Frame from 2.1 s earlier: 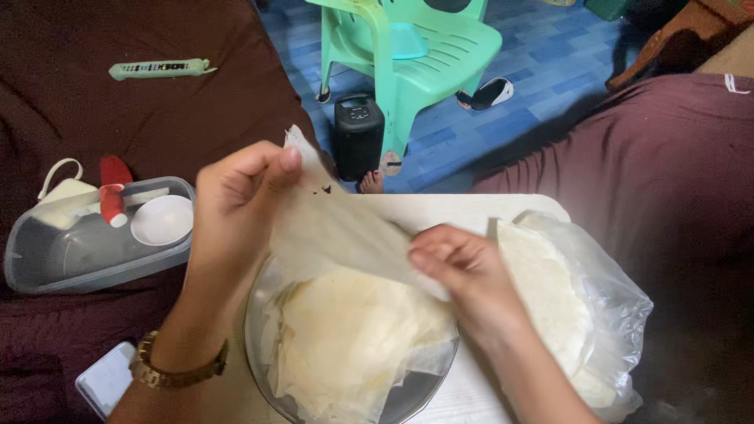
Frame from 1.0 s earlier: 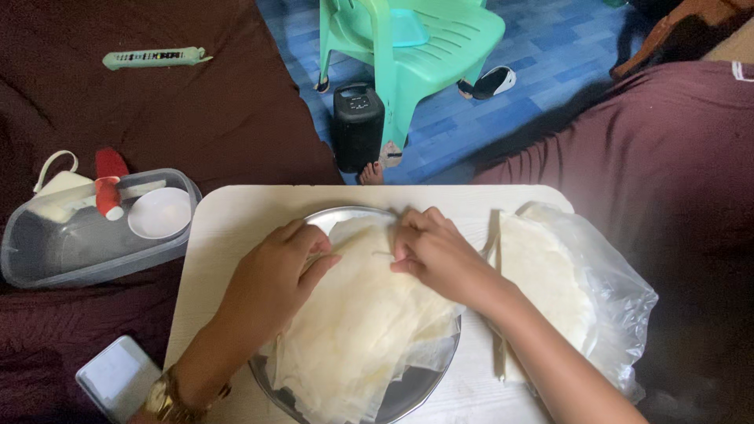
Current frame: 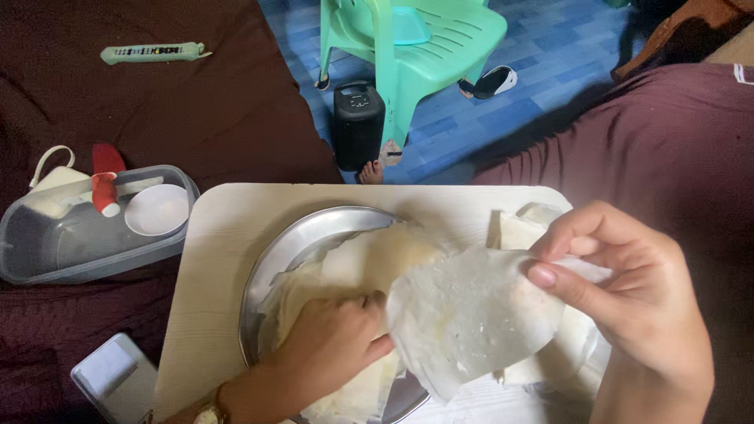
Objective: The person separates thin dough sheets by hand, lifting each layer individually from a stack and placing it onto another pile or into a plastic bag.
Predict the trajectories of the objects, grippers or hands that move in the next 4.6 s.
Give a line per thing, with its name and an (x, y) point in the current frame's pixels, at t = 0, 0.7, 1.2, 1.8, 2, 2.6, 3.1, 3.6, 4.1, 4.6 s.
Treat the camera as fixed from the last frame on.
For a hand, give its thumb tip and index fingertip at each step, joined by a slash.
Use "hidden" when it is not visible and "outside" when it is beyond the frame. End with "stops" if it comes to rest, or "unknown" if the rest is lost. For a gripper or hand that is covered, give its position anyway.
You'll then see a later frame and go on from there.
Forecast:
thin translucent dough sheet: (477, 312) (344, 290) (360, 301) hidden hidden hidden hidden hidden hidden hidden
half-round stack of dough sheets: (536, 359) (536, 359) (536, 359) (541, 303) (543, 307) (556, 277) (522, 275) (496, 259) (460, 245) (449, 233)
left hand: (392, 340)/(371, 308) (333, 228)/(318, 220) (378, 334)/(388, 254) (440, 247)/(441, 206) (450, 246)/(450, 209) (494, 257)/(492, 250) (467, 253)/(465, 203) (446, 233)/(420, 169) (438, 274)/(456, 275) (440, 254)/(423, 261)
right hand: (537, 275)/(546, 259) (386, 255)/(389, 237) (515, 241)/(528, 206) (514, 256)/(537, 223) (517, 256)/(523, 225) (583, 227)/(556, 218) (554, 231)/(532, 238) (547, 227)/(540, 218) (477, 226)/(476, 206) (455, 280)/(451, 243)

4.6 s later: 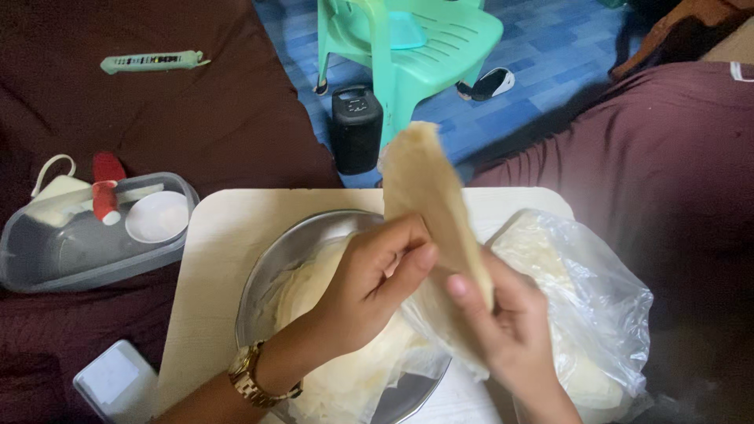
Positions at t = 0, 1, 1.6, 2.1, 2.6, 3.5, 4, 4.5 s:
half-round stack of dough sheets: (436, 230) (409, 223) (417, 235) (420, 240) (424, 251) (416, 254) (405, 238) (388, 231)
thin translucent dough sheet: hidden hidden hidden hidden hidden (428, 253) (440, 243) (422, 256)
left hand: (434, 252)/(417, 260) (423, 257)/(384, 203) (431, 278)/(396, 211) (432, 287)/(407, 212) (438, 308)/(417, 221) (394, 242)/(393, 239) (361, 235)/(351, 270) (361, 222)/(375, 210)
right hand: (450, 278)/(446, 241) (449, 260)/(437, 243) (454, 225)/(455, 212) (454, 213)/(457, 213) (468, 217)/(470, 220) (435, 216)/(453, 218) (455, 213)/(463, 240) (412, 215)/(428, 200)

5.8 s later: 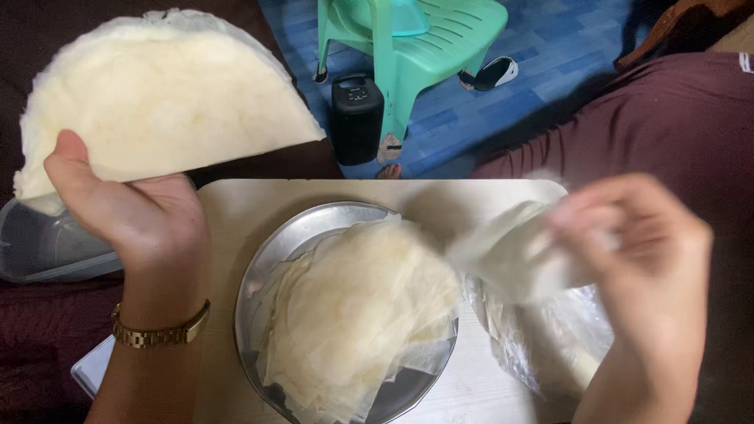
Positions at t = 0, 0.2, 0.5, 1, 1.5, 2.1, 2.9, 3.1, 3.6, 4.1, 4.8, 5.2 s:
half-round stack of dough sheets: (165, 104) (171, 105) (185, 111) (334, 185) (393, 202) (391, 204) (392, 232) (397, 238) (370, 215) (358, 227) (332, 205) (332, 194)
thin translucent dough sheet: (518, 253) (438, 335) (339, 308) (336, 323) (336, 323) (336, 323) hidden hidden hidden hidden hidden hidden
thin translucent dough sheet: hidden hidden hidden hidden hidden hidden (384, 231) (386, 242) (389, 222) (380, 259) (391, 224) (427, 213)
left hand: (57, 140)/(91, 83) (64, 139)/(95, 83) (89, 138)/(123, 88) (347, 197)/(349, 178) (383, 223)/(390, 194) (384, 212)/(373, 212) (384, 217)/(365, 225) (389, 229)/(370, 236) (377, 216)/(371, 213) (355, 207)/(370, 205) (302, 205)/(317, 181) (271, 190)/(290, 175)
right hand: (556, 220)/(566, 207) (465, 286)/(475, 270) (366, 247)/(380, 240) (339, 264)/(360, 183) (395, 234)/(401, 170) (400, 212)/(409, 206) (411, 191)/(430, 189) (391, 206)/(407, 190) (425, 187)/(438, 178) (371, 225)/(393, 172) (421, 205)/(418, 195) (434, 190)/(445, 198)

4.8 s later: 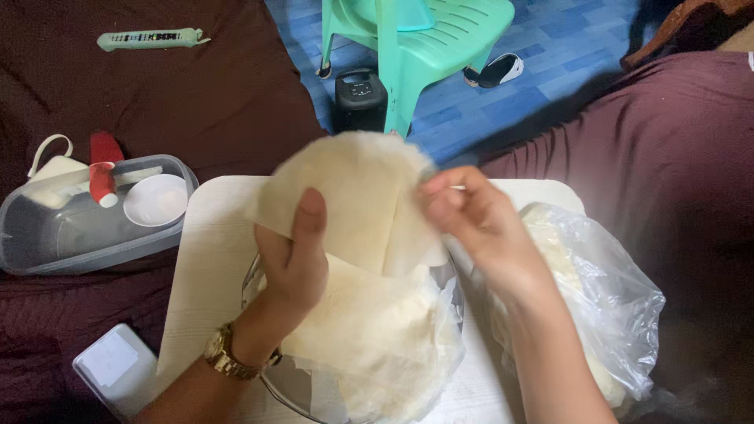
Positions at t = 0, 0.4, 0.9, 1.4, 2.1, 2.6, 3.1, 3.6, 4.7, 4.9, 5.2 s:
half-round stack of dough sheets: (342, 200) (341, 189) (213, 104) (218, 116) (305, 155) (388, 209) (401, 237) (410, 247) (417, 260) stops
thin translucent dough sheet: (412, 224) (447, 213) (519, 200) (330, 271) (355, 306) (355, 306) (355, 306) (355, 306) hidden hidden hidden
left hand: (311, 200)/(327, 176) (280, 183)/(298, 169) (106, 137)/(130, 95) (123, 140)/(143, 112) (235, 139)/(249, 130) (403, 261)/(384, 200) (400, 232)/(385, 237) (407, 240)/(403, 238) (415, 260)/(416, 250) (414, 259)/(423, 248) (418, 258)/(409, 250)
right hand: (432, 203)/(429, 193) (445, 188)/(456, 197) (575, 174)/(572, 183) (376, 255)/(384, 242) (419, 215)/(434, 208) (389, 263)/(406, 200) (413, 248)/(408, 213) (420, 241)/(416, 214) (424, 246)/(421, 212) (426, 244)/(424, 218) (431, 257)/(430, 234)

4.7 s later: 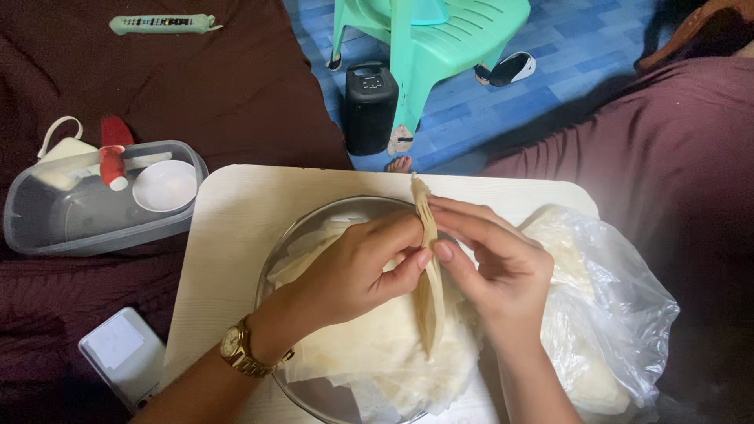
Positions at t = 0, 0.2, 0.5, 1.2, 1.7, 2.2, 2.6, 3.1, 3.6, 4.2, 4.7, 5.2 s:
half-round stack of dough sheets: (429, 259) (428, 260) (428, 259) (438, 257) (440, 260) (439, 266) (443, 270) (441, 271) (422, 277) (419, 270) (418, 270) (399, 257)
left hand: (427, 259)/(428, 249) (426, 258)/(436, 248) (430, 257)/(421, 249) (439, 266)/(426, 258) (437, 271)/(426, 263) (437, 273)/(424, 266) (437, 277)/(423, 270) (437, 278)/(423, 272) (419, 247)/(412, 257) (406, 252)/(406, 258) (397, 264)/(407, 255) (393, 213)/(397, 212)
right hand: (436, 245)/(435, 210) (439, 243)/(437, 217) (443, 257)/(444, 233) (453, 258)/(458, 247) (459, 256)/(466, 250) (451, 255)/(458, 244) (459, 247)/(467, 238) (459, 243)/(473, 237) (442, 244)/(447, 232) (447, 257)/(458, 251) (438, 254)/(463, 231) (436, 259)/(454, 241)

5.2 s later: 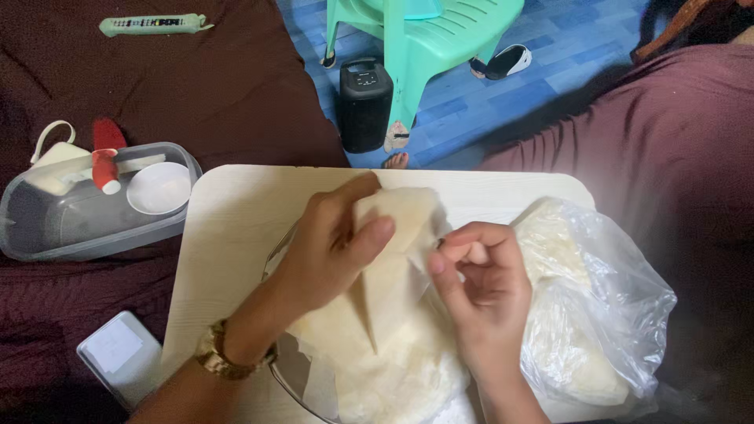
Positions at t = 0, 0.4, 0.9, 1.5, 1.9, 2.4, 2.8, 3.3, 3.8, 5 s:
half-round stack of dough sheets: (395, 257) (395, 249) (374, 233) (383, 264) (394, 247) (372, 218) (342, 176) (308, 192) (280, 198) (268, 183)
thin translucent dough sheet: (429, 247) (423, 255) (415, 265) (410, 253) (457, 234) (487, 220) (543, 205) (478, 228) (438, 297) (448, 275)
left hand: (387, 213)/(392, 212) (383, 193)/(416, 189) (326, 181)/(372, 213) (366, 277)/(389, 235) (343, 270)/(367, 222) (295, 234)/(320, 211) (204, 172)/(268, 172) (178, 180)/(243, 163) (120, 196)/(194, 161) (110, 183)/(172, 136)
right hand: (432, 258)/(450, 240) (376, 281)/(389, 243) (430, 278)/(436, 267) (427, 236)/(436, 237) (492, 208)/(479, 210) (496, 196)/(489, 194) (597, 200)/(579, 193) (526, 205)/(530, 184) (408, 276)/(439, 252) (430, 256)/(429, 262)

